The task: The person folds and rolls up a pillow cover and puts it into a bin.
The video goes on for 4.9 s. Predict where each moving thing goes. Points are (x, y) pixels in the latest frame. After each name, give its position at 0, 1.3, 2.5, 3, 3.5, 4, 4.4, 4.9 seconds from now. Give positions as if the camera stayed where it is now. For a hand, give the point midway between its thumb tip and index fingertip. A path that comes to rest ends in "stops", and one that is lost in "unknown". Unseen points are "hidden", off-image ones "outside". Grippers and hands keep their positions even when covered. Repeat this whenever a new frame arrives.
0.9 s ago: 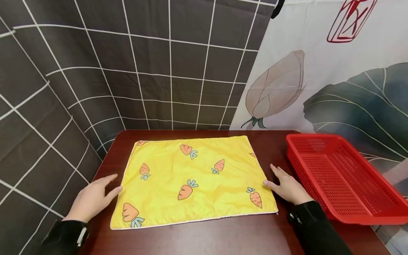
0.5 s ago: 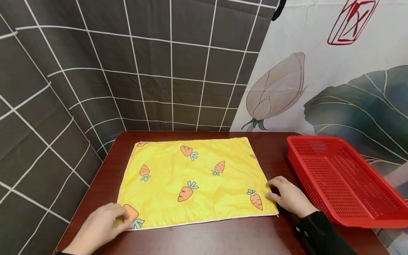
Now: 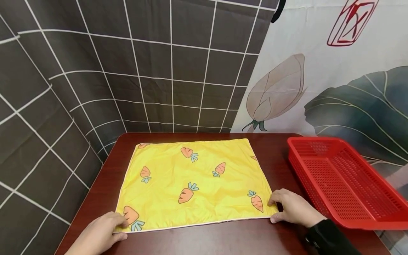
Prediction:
yellow carrot-print pillow cover: (194, 182) (198, 181) (201, 183) (202, 184) (201, 185) (200, 187) (200, 191) (200, 192)
left hand: (127, 235) (124, 226) (125, 226) (122, 221) (119, 216) (115, 217) (115, 221) (111, 220)
right hand: (273, 216) (282, 215) (285, 219) (286, 223) (290, 225) (292, 228) (294, 230) (296, 226)

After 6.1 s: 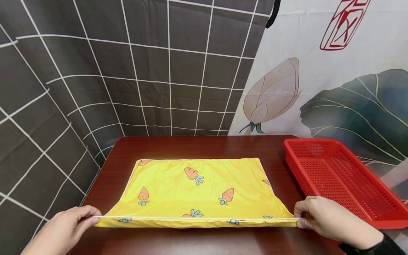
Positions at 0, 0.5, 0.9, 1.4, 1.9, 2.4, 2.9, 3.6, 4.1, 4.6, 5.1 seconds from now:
yellow carrot-print pillow cover: (198, 199) (198, 202) (198, 202) (199, 194) (199, 189) stops
left hand: (102, 220) (95, 221) (96, 212) (108, 183) (118, 170) (124, 170) (129, 169) (135, 171) stops
right hand: (301, 226) (306, 227) (307, 216) (295, 185) (281, 167) (276, 164) (270, 163) (265, 164) (262, 168) stops

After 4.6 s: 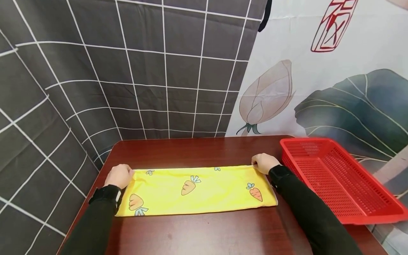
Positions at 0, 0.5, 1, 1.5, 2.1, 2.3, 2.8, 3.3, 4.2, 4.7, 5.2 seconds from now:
left hand: (132, 173) (133, 174) (133, 174) (132, 173) (130, 174) (132, 178) (140, 182) (143, 212) (144, 213) (142, 216) (142, 207)
right hand: (256, 168) (256, 168) (256, 167) (256, 167) (256, 168) (256, 168) (259, 167) (259, 186) (259, 197) stops

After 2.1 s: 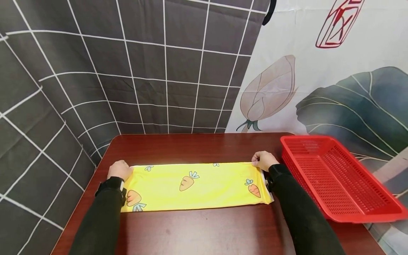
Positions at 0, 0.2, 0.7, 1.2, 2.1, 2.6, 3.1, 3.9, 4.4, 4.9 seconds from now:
yellow carrot-print pillow cover: (195, 186) (195, 186) (195, 186) (195, 185) (195, 186) (195, 186) (195, 184) (190, 179) (186, 178) (182, 178)
left hand: (129, 169) (130, 173) (138, 177) (141, 207) (143, 209) (141, 212) (140, 203) (145, 180) (144, 176) (140, 169)
right hand: (255, 165) (256, 165) (259, 164) (258, 183) (258, 195) (258, 195) (257, 196) (248, 205) (240, 212) (233, 219)

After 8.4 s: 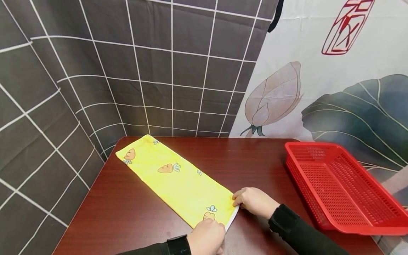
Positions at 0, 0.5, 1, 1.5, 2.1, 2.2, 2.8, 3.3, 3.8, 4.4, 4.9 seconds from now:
left hand: (223, 247) (221, 240) (215, 232) (217, 235) (216, 234) (217, 234) (216, 233) (214, 236) (213, 237) (213, 236) (216, 244)
right hand: (239, 208) (238, 206) (238, 204) (238, 201) (240, 202) (240, 202) (238, 199) (236, 199) stops

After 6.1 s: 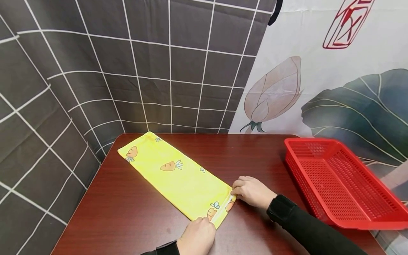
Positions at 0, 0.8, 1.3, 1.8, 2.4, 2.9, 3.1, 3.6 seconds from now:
left hand: (211, 235) (209, 234) (208, 234) (213, 235) (209, 233) (205, 227) (203, 227) (204, 223)

